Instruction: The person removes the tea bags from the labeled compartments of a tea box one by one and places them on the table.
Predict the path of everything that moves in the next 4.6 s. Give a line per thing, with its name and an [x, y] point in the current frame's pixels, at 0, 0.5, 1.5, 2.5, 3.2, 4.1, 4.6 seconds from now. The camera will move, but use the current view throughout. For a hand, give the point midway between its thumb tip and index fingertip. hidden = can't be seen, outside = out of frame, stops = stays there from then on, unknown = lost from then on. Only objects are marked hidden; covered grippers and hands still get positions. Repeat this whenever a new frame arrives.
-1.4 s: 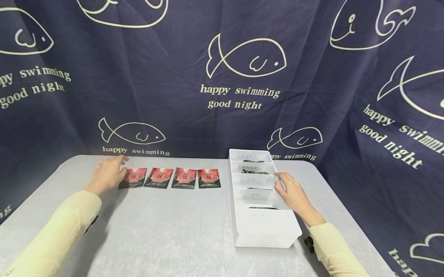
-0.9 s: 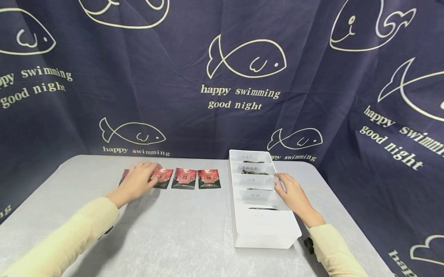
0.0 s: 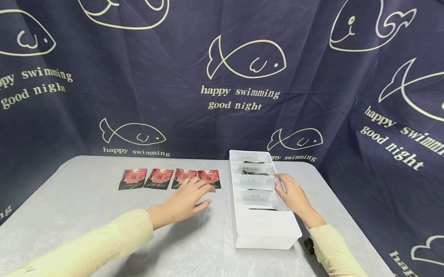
green tea bag: hidden hidden [262, 208] [258, 204] [242, 181] [211, 194] [211, 202]
left hand: [217, 197] [244, 206] [256, 212] [253, 199] [240, 172] [207, 184] [207, 193]

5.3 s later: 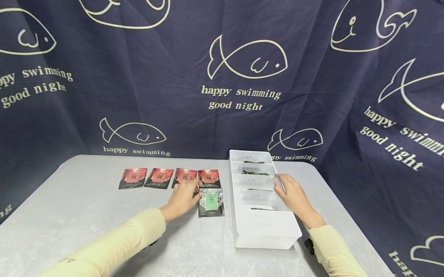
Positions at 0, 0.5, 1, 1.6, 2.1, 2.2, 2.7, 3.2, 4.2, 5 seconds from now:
green tea bag: [262, 209] [262, 209] [262, 209] [262, 209] [262, 209] [262, 209] [263, 207] [257, 200] [203, 178] [180, 201]
left hand: [206, 191] [207, 189] [224, 193] [251, 203] [260, 210] [259, 211] [259, 207] [252, 192] [195, 170] [175, 189]

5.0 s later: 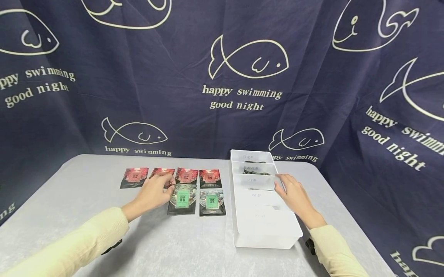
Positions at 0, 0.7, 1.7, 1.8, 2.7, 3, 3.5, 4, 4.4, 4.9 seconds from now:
white tea bag: hidden hidden hidden hidden hidden hidden [258, 189] [258, 188] [257, 184] [253, 175]
left hand: [177, 188] [180, 190] [206, 183] [211, 182] [249, 187] [254, 188] [256, 191] [256, 190] [253, 182] [249, 169]

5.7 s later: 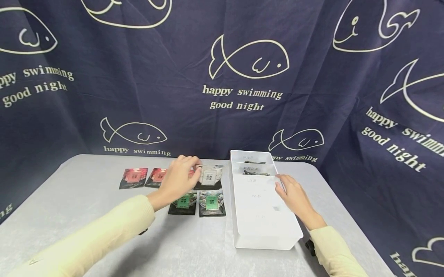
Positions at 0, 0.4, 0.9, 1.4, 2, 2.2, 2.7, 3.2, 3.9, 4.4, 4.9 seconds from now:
white tea bag: [209, 177] [182, 186] [159, 192] [155, 201] stops
left hand: [204, 169] [177, 176] [154, 182] [150, 189] [150, 191] [151, 191] [163, 183] [196, 178] [235, 176] [247, 171] [251, 172]

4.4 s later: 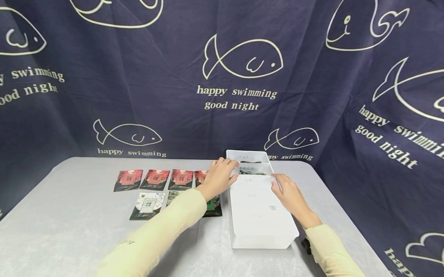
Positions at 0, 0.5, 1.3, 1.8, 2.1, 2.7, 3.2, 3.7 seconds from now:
teal-green floral tea bag: hidden [250, 172] [250, 171] [250, 167] [249, 164] [241, 162] [210, 166] [178, 180]
left hand: [243, 171] [247, 172] [247, 174] [246, 170] [246, 163] [238, 158] [206, 162] [173, 174]

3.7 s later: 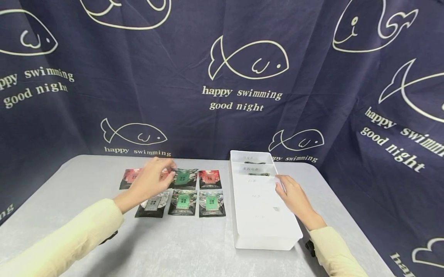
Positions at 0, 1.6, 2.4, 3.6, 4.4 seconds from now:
teal-green floral tea bag: [183, 178] [119, 202] [122, 202] [126, 204] [126, 204]
left hand: [178, 173] [112, 192] [120, 192] [160, 180] [213, 181]

